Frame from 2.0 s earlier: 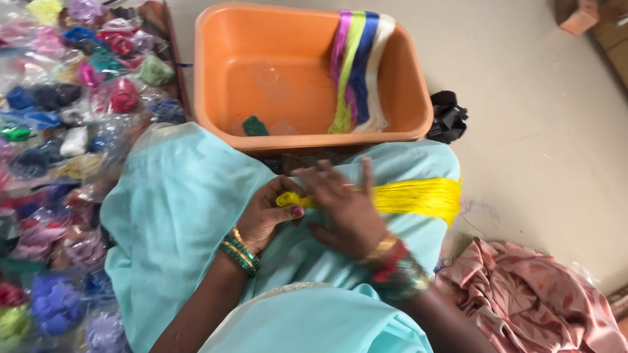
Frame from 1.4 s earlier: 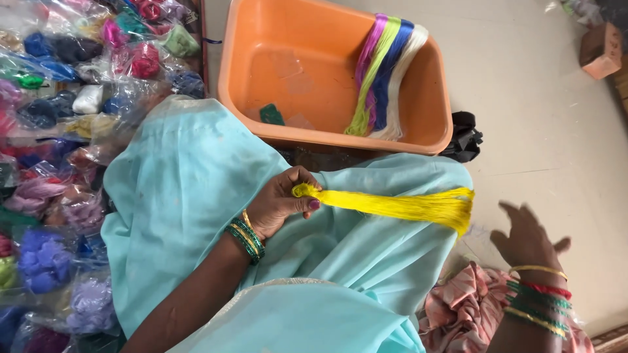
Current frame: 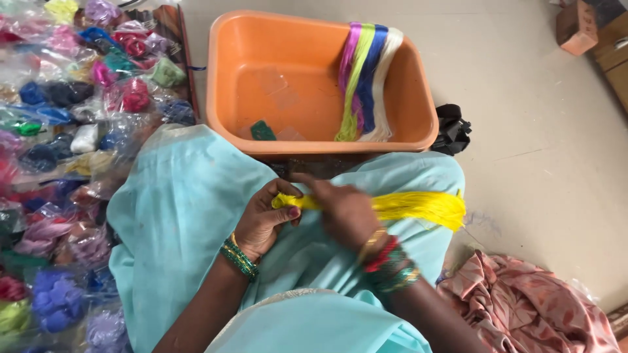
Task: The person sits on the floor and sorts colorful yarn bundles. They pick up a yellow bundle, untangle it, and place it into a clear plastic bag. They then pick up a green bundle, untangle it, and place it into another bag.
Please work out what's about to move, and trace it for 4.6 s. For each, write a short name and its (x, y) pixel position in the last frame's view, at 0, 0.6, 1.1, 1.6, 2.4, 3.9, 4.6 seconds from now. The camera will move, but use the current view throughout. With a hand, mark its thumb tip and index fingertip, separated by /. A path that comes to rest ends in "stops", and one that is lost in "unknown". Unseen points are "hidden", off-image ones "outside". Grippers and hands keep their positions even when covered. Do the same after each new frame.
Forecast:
yellow yarn bundle: (381, 206) (371, 207) (370, 196) (376, 205) (374, 210) (388, 207) (368, 201)
left hand: (297, 210)/(297, 193) (308, 215)/(307, 199) (305, 213)/(303, 198) (309, 214)/(308, 198) (306, 214)/(305, 198) (306, 218)/(304, 203) (303, 216)/(300, 201)
right hand: (330, 211)/(306, 177) (441, 208)/(421, 175) (452, 194)/(436, 174) (380, 218)/(377, 171) (450, 214)/(444, 179) (482, 210)/(482, 185) (401, 208)/(379, 188)

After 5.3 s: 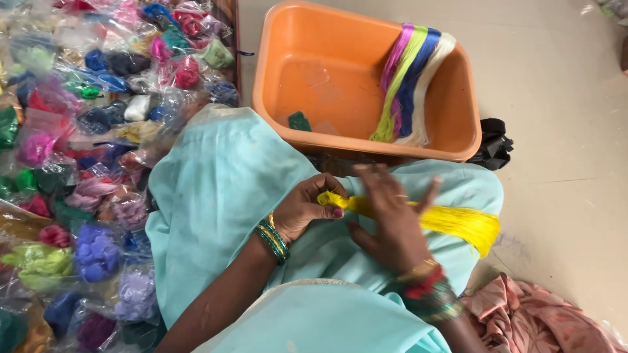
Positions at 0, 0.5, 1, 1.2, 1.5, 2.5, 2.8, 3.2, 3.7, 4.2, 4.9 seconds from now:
yellow yarn bundle: (417, 216) (422, 214) (417, 217) (399, 205) (425, 220) (410, 215) (421, 215) (409, 202) (411, 211) (410, 205) (427, 215)
right hand: (361, 224)/(372, 169) (532, 235)/(527, 224) (353, 225)/(340, 175) (405, 210)/(386, 183) (530, 242)/(532, 216) (504, 252)/(520, 222) (384, 232)/(392, 183) (497, 208)/(484, 187) (435, 222)/(441, 177) (509, 214)/(496, 194) (354, 186)/(350, 170)

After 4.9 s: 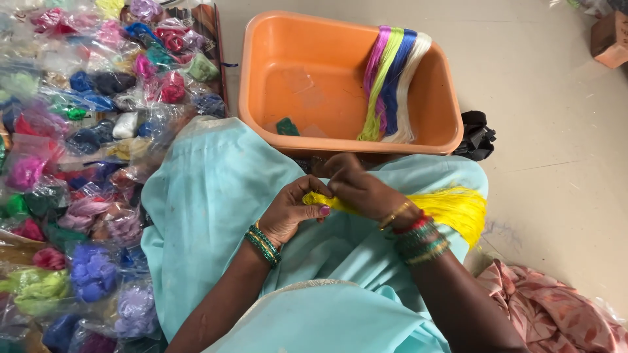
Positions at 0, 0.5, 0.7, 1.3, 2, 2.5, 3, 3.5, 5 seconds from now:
yellow yarn bundle: (412, 206) (404, 214) (397, 210) (397, 198) (402, 207) (396, 209) (405, 210) (395, 214) (404, 215)
right hand: (341, 184)/(336, 169) (497, 215)/(495, 209) (500, 217)/(497, 207) (498, 200)/(486, 186) (351, 214)/(335, 174) (504, 246)/(498, 231) (355, 208)/(342, 173) (527, 236)/(518, 214) (352, 214)/(339, 182)

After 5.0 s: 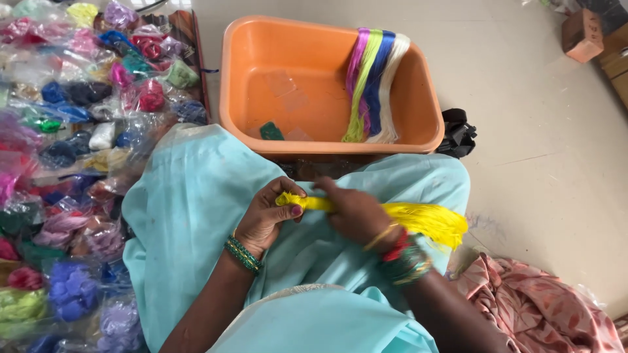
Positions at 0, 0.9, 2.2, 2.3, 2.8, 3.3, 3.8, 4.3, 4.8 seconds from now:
yellow yarn bundle: (385, 213) (345, 216) (337, 213) (329, 210) (311, 202) (308, 204) (306, 196) (296, 220) (301, 206)
left hand: (298, 209)/(297, 194) (303, 232)/(307, 166) (346, 223)/(344, 232) (333, 208)/(336, 219) (317, 191)/(323, 200) (318, 204)/(325, 209) (315, 198)/(314, 191) (309, 215)/(307, 210) (308, 210)/(286, 185)
right hand: (334, 215)/(321, 183) (400, 213)/(382, 197) (333, 202)/(329, 198) (328, 189)/(325, 180) (325, 206)/(317, 192) (327, 207)/(325, 203) (337, 207)/(330, 195) (323, 217)/(305, 190) (323, 214)/(301, 189)

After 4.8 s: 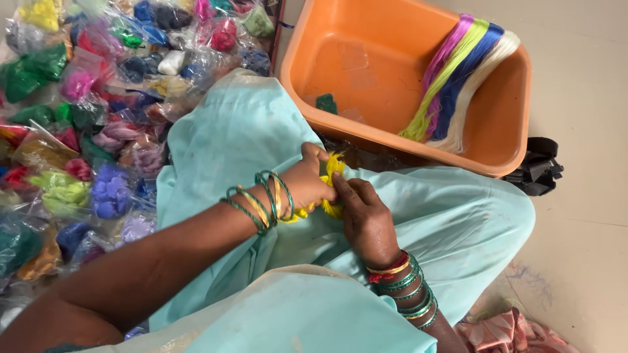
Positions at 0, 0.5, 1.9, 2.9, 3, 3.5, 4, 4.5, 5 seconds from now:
yellow yarn bundle: (329, 191) (338, 185) (333, 208) (335, 202) (334, 201) (339, 194) (352, 189) (362, 195) (373, 184)
left hand: (335, 197)/(322, 165) (331, 191)/(333, 187) (335, 189)/(346, 195) (339, 190)/(344, 193) (336, 185)/(344, 189) (341, 190)/(344, 185) (319, 191)/(321, 182) (310, 191)/(318, 184) (369, 186)/(363, 177)
right hand: (348, 208)/(334, 174) (350, 204)/(342, 180) (352, 193)/(354, 186) (356, 200)/(352, 187) (352, 203)/(349, 187) (368, 195)/(365, 183) (388, 197)/(385, 188) (409, 210)/(411, 199) (363, 211)/(359, 157)

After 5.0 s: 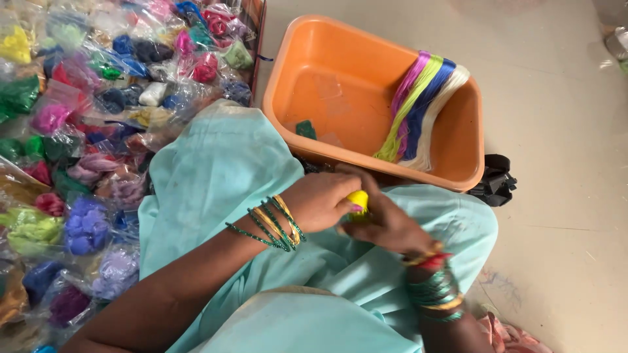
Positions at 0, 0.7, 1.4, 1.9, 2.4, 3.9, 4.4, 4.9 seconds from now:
yellow yarn bundle: (357, 203) (307, 191) (340, 204) (342, 205) (326, 211) (320, 225) (322, 221) (329, 224)
left hand: (354, 205)/(347, 197) (311, 182)/(316, 187) (328, 226)/(332, 210) (332, 223)/(334, 213) (323, 197)/(322, 197) (329, 211)/(329, 212) (326, 202)/(326, 206) (320, 215)/(325, 211)
right hand: (349, 229)/(342, 179) (326, 229)/(320, 217) (339, 205)/(335, 195) (343, 201)/(338, 196) (335, 214)/(331, 197) (328, 234)/(329, 205) (329, 223)/(329, 207) (336, 224)/(339, 210)

